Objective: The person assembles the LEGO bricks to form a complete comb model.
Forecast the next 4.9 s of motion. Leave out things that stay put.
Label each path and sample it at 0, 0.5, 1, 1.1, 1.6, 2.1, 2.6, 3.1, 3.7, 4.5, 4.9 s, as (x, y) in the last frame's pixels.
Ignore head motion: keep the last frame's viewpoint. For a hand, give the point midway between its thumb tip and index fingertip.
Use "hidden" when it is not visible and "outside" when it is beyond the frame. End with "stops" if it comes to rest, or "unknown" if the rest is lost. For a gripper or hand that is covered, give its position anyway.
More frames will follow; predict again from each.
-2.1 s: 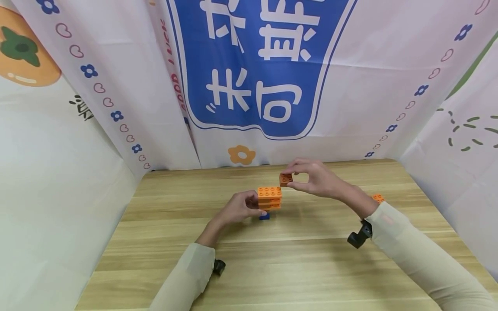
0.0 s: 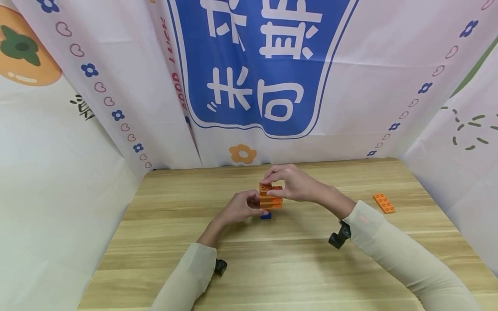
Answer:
right hand: (257, 190) (257, 190) (257, 190) (258, 190) (269, 186) (286, 188) (301, 194) (317, 198) (337, 200) (358, 203) (366, 203)

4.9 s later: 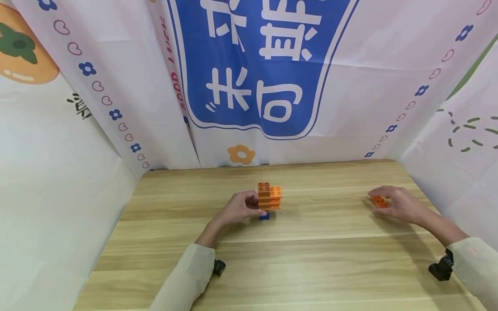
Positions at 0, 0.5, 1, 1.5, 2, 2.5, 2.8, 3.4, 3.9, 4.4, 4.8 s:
flat orange LEGO plate: (381, 202) (381, 203) (380, 202) (378, 201) (375, 200) (365, 197) (357, 197) (342, 194) (328, 192) (314, 190) (303, 189)
right hand: (363, 204) (368, 203) (371, 202) (367, 201) (363, 201) (353, 198) (345, 197) (332, 196) (318, 194) (303, 193) (291, 192)

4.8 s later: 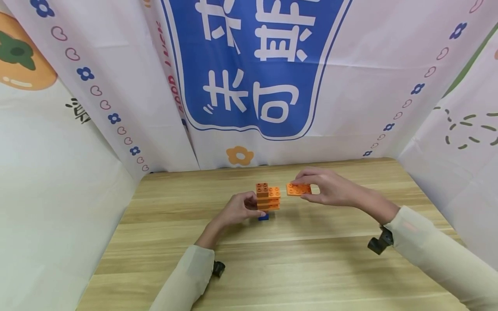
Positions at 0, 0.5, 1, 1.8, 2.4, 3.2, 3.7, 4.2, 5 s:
flat orange LEGO plate: (299, 189) (285, 186) (271, 186) (268, 185) (267, 185) (268, 187) (268, 186) (268, 186) (268, 175)
right hand: (289, 192) (275, 190) (263, 189) (257, 188) (256, 186) (256, 187) (255, 187) (259, 187) (264, 175)

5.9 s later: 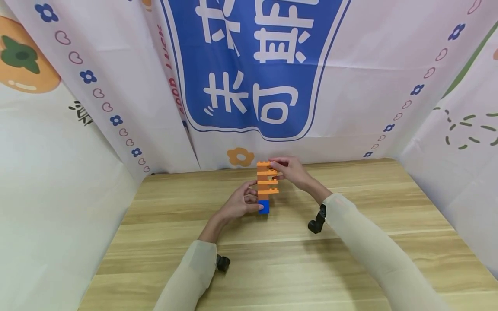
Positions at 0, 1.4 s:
flat orange LEGO plate: (268, 163) (266, 174)
right hand: (263, 162) (261, 172)

